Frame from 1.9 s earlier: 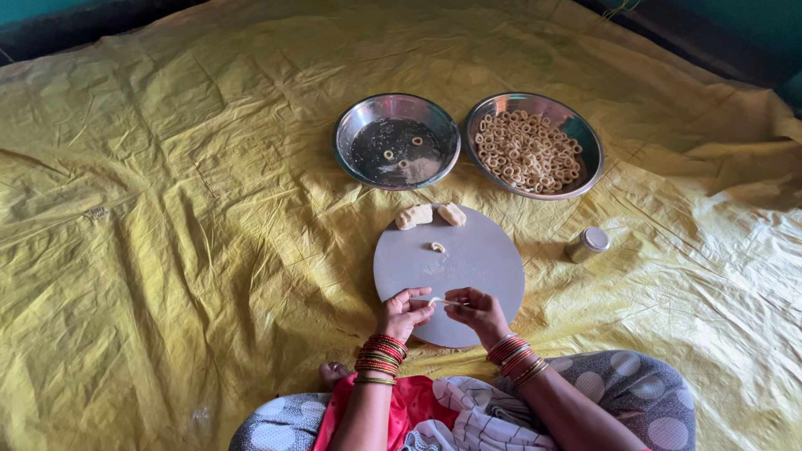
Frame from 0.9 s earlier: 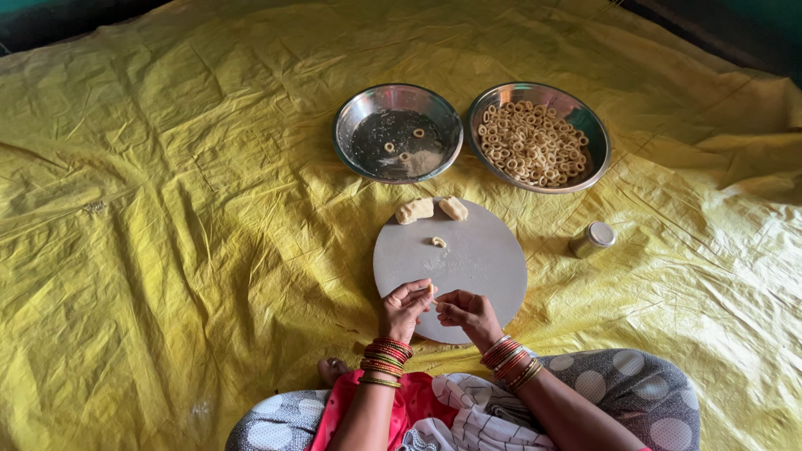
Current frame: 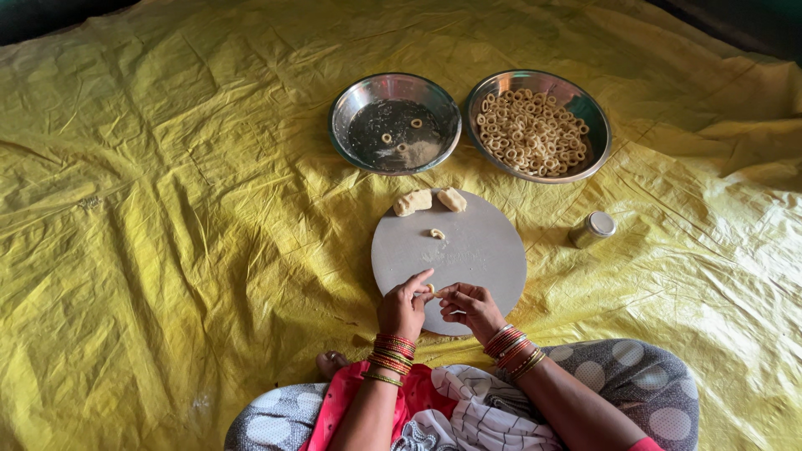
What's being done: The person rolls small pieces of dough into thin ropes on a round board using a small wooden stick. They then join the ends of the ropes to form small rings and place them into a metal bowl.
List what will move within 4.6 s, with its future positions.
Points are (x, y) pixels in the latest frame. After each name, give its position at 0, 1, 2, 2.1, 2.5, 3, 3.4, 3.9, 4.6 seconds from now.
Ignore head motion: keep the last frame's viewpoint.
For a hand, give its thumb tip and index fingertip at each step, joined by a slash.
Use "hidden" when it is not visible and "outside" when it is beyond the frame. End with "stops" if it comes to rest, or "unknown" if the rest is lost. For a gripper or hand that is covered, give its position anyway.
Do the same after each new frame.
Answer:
thin dough rope shaped into a ring: (430, 289) (426, 289) (435, 294) (434, 295) (436, 296) (538, 138) hidden hidden hidden
small curled dough piece: (436, 233) (436, 233) (436, 233) (436, 233) (436, 233) (436, 233) (436, 233) (443, 239) (457, 282)
short straight dough piece: hidden (447, 293) hidden hidden hidden (449, 288) (449, 288) (449, 288) (465, 287)
left hand: (423, 294)/(429, 268) (429, 291)/(415, 268) (425, 285)/(426, 273) (427, 288)/(427, 275) (419, 281)/(420, 274) (413, 274)/(409, 266) (426, 295)/(412, 272) (421, 292)/(414, 275) (418, 292)/(414, 279)
right hand: (448, 292)/(440, 296) (453, 298)/(453, 286) (444, 291)/(435, 290) (443, 294)/(437, 292) (446, 293)/(439, 289) (536, 146)/(539, 131) (429, 196)/(431, 185) (439, 242)/(442, 239) (457, 284)/(457, 267)

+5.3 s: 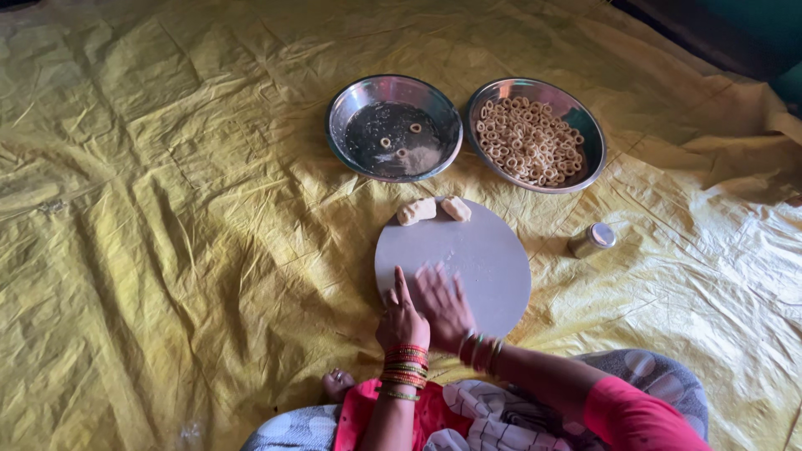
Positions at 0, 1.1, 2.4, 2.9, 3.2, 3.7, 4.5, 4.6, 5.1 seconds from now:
left hand: (411, 314)/(392, 266) (403, 277)/(358, 266) (396, 275)/(357, 265) stops
right hand: (427, 311)/(427, 266) (454, 256)/(472, 221) (421, 286)/(440, 245) (433, 271)/(462, 233) (418, 304)/(438, 257) (419, 302)/(438, 256) (427, 330)/(448, 291) (431, 304)/(462, 264) (411, 325)/(415, 277)

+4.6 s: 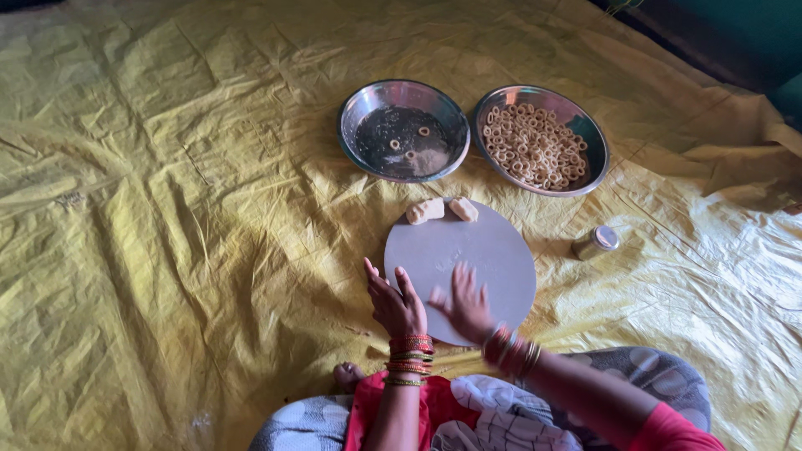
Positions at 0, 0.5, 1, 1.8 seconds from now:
right hand: (431, 301)/(461, 262) (412, 321)/(416, 274) (403, 317)/(417, 271) (422, 303)/(446, 261)

